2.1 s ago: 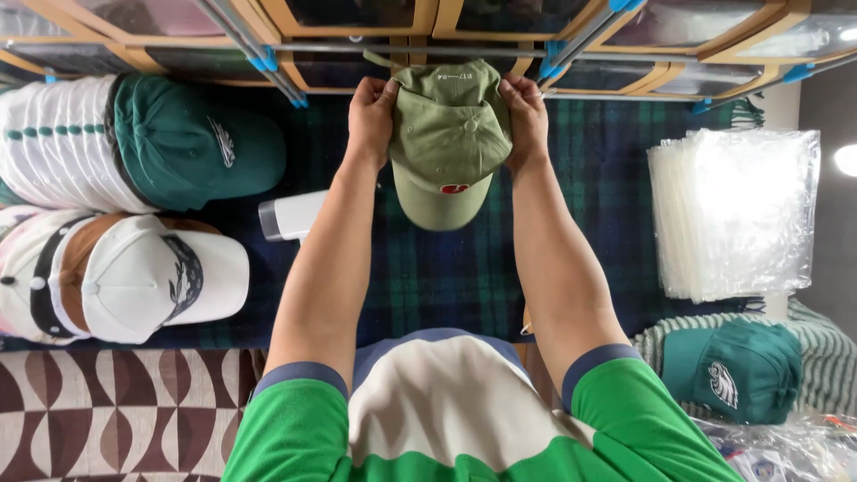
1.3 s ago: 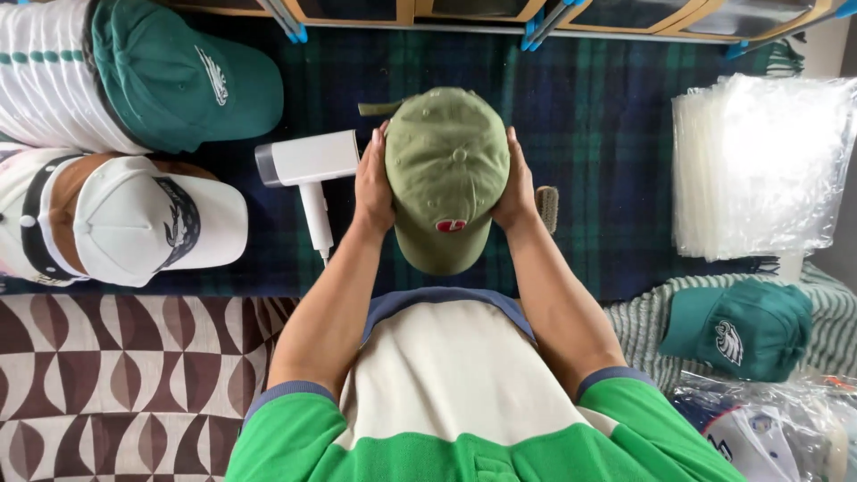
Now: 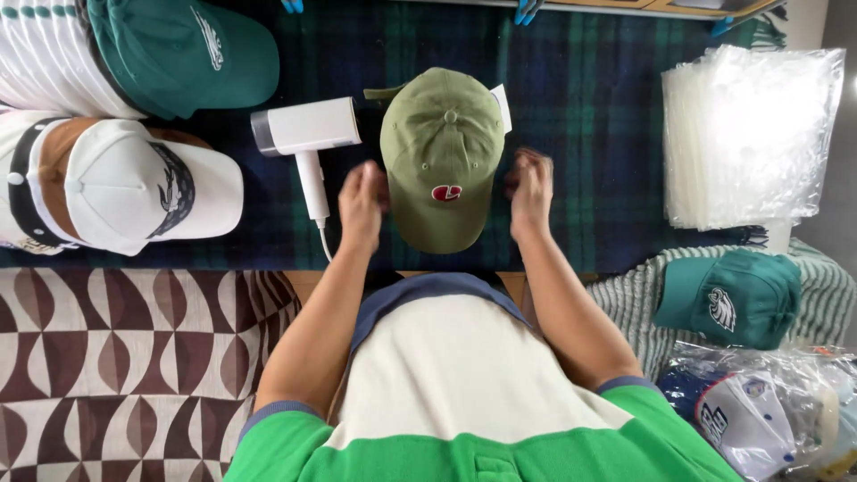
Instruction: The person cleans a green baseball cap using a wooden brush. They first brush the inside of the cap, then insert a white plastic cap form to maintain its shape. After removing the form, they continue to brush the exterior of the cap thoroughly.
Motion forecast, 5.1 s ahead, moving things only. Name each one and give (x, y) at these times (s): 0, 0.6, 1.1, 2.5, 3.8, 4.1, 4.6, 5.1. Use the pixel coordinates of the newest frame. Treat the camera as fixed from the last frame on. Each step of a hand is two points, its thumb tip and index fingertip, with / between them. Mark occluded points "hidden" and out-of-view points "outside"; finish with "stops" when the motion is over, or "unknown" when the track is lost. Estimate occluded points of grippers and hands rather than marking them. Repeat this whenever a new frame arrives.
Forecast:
wooden brush: (538, 203) (538, 203) (538, 203) (538, 203) (453, 171) (493, 91) (510, 152) (513, 111)
left hand: (369, 167)/(377, 165) (395, 199)/(401, 201) (394, 196)/(373, 183) (437, 76)/(432, 82) (432, 187)/(389, 149) (424, 193)/(380, 157) (397, 204)/(388, 204) (443, 136)/(427, 100)
right hand: (524, 165)/(517, 156) (485, 205)/(483, 197) (485, 172)/(508, 144) (459, 90)/(455, 80) (486, 206)/(474, 176) (512, 126)/(513, 101) (516, 196)/(522, 170) (528, 143)/(530, 121)

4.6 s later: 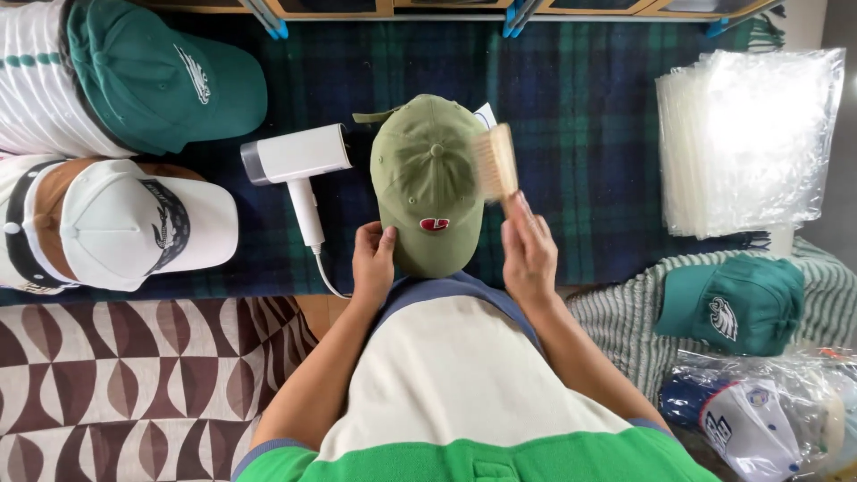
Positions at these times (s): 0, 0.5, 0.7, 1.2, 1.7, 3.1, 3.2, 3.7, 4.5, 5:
wooden brush: (501, 171) (502, 132) (500, 190) (491, 120) (448, 148) (424, 75) (393, 85) (367, 96) (338, 208) (335, 201)
left hand: (391, 228)/(383, 226) (430, 167)/(412, 134) (417, 171)/(404, 138) (415, 184)/(383, 150) (413, 186)/(379, 150) (411, 85)/(401, 109) (388, 88)/(368, 113) (367, 130)/(353, 140) (346, 228)/(350, 234) (348, 228)/(347, 225)
right hand: (507, 223)/(512, 197) (518, 165)/(519, 142) (504, 217)/(505, 201) (500, 151)/(497, 126) (489, 194)/(483, 171) (442, 194)/(436, 186) (442, 192)/(436, 183) (442, 195)/(436, 184) (455, 159)/(461, 128) (464, 159)/(476, 130)

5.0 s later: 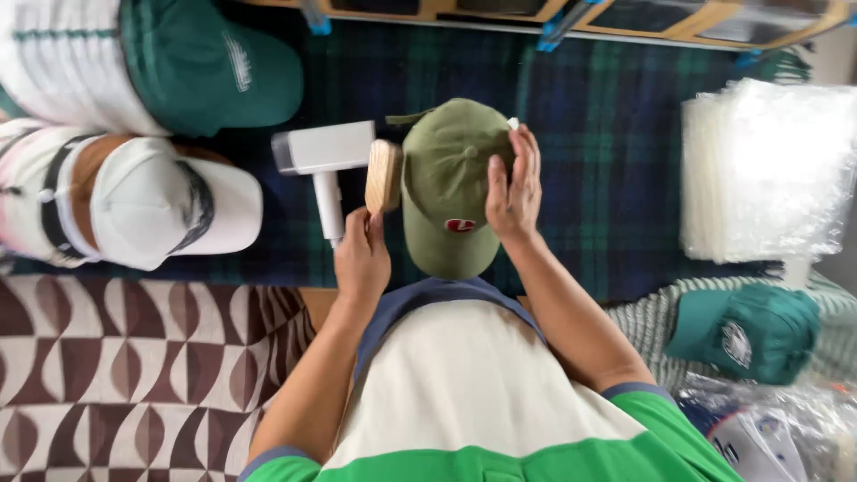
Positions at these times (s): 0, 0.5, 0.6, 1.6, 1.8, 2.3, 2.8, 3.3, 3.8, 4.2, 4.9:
olive green baseball cap: (455, 187) (455, 188) (455, 182) (462, 177) (461, 168) (454, 193) (455, 189) (453, 184) stops
wooden brush: (380, 183) (441, 100) (418, 96) (436, 95) (453, 142) (424, 125) (502, 144) (516, 160) (533, 190) (445, 230) (470, 237)
left hand: (376, 218)/(373, 215) (415, 128)/(404, 134) (403, 148)/(394, 150) (428, 145)/(421, 153) (459, 185)/(454, 190) (424, 230)/(417, 217) (422, 227)/(418, 217) (414, 229)/(416, 231) (410, 230)/(415, 235) stops
right hand: (497, 159)/(513, 132) (504, 167)/(515, 139) (505, 166)/(515, 138) (457, 201)/(478, 161) (454, 212)/(464, 183) (454, 144)/(447, 128) (518, 181)/(528, 151) (523, 197)/(536, 173) (534, 221)/(526, 217) (456, 260)/(470, 241) (480, 266)/(494, 256)

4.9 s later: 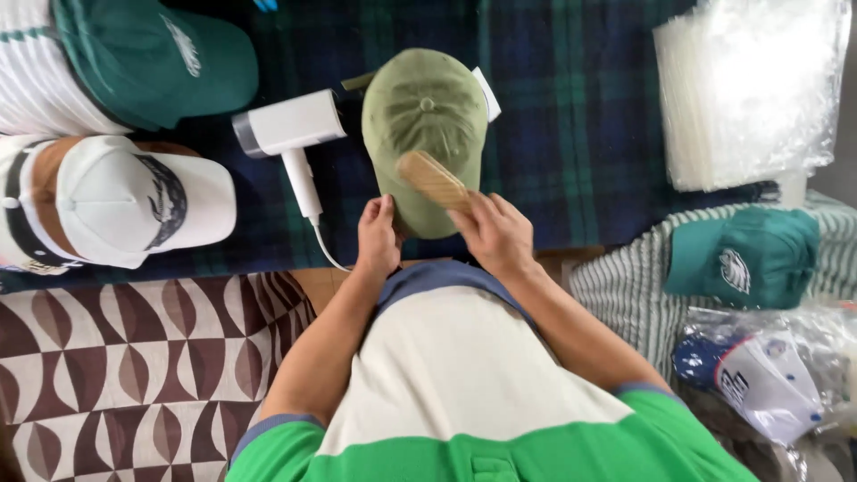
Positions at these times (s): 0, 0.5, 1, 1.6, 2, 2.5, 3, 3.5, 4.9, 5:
wooden brush: (439, 185) (505, 149) (493, 92) (385, 197) (394, 227) (427, 219) (481, 201) (506, 182) (504, 120) (502, 131)
left hand: (387, 197)/(393, 203) (391, 196)/(398, 202) (387, 197)/(393, 203) (387, 197)/(392, 202) (338, 210)/(381, 214) (382, 205)/(391, 212) (383, 206)/(393, 211) (380, 204)/(389, 209) (410, 37)/(420, 42) (400, 36)/(413, 42)
right hand: (453, 214)/(467, 201) (508, 177)/(493, 189) (507, 103)/(505, 132) (408, 222)/(428, 211) (414, 251)/(431, 246) (451, 231)/(459, 225) (494, 216)/(505, 207) (512, 204)/(525, 191) (511, 146)/(499, 162) (512, 153)/(502, 169)

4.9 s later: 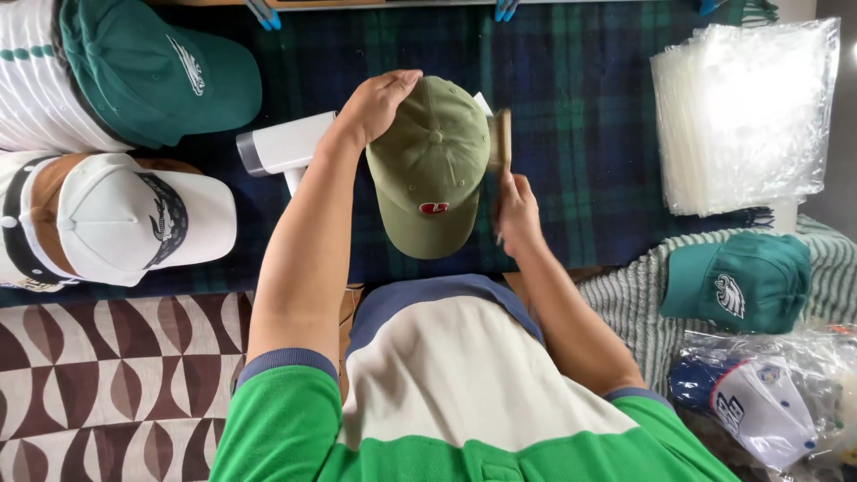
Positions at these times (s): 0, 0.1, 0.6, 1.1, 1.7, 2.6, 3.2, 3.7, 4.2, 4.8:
wooden brush: (502, 147) (500, 158) (489, 120) (470, 152) (483, 150) (393, 69) (469, 77) (438, 85) (352, 122) (411, 125)
left hand: (412, 71)/(421, 73) (402, 70)/(415, 73) (404, 62)/(415, 75) (407, 142)/(383, 100) (411, 189)/(363, 154) (390, 121)/(387, 104) (446, 85)/(435, 97) (412, 104)/(394, 105) (341, 149)/(341, 166) (401, 157)/(387, 157)
right hand: (509, 173)/(498, 188) (511, 179)/(500, 194) (498, 134)/(493, 153) (491, 187)/(488, 177) (500, 186)/(496, 183) (420, 176)/(426, 141) (421, 178)/(418, 167) stops

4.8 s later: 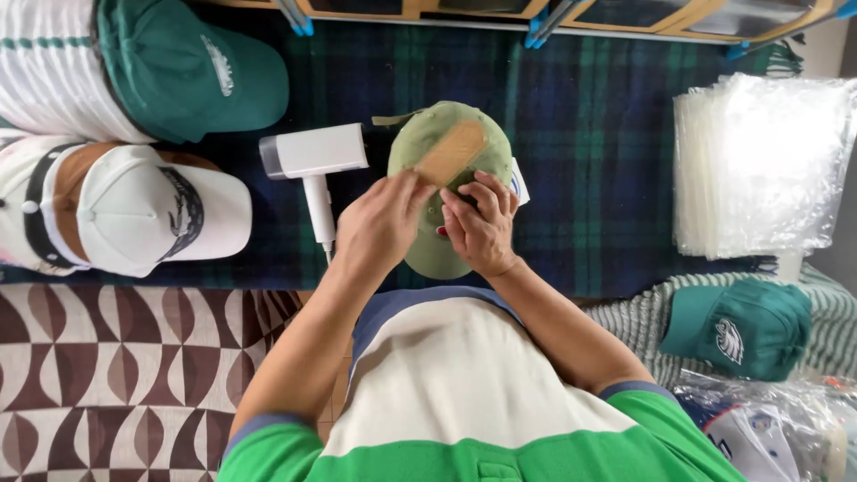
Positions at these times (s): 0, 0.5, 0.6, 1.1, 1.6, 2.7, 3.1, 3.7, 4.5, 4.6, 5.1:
wooden brush: (446, 158) (400, 145) (445, 148) (436, 98) (425, 95) (376, 214) (384, 195) (387, 200) (380, 257) (393, 237) (407, 263)
left hand: (433, 189)/(418, 185) (388, 181)/(380, 184) (421, 174)/(413, 167) (424, 84)/(400, 99) (399, 93)/(395, 99) (371, 231)/(374, 250) (381, 227)/(381, 240) (383, 236)/(392, 245) (350, 259)/(373, 240) (343, 254)/(387, 243) (362, 233)/(400, 235)
right hand: (445, 206)/(443, 193) (450, 201)/(449, 190) (447, 201)/(448, 187) (439, 196)/(441, 193) (441, 193)/(442, 189) (480, 145)/(481, 117) (483, 120)/(478, 105) (498, 118)/(484, 111) (406, 278)/(402, 246) (418, 256)/(419, 241) (428, 278)/(449, 277)

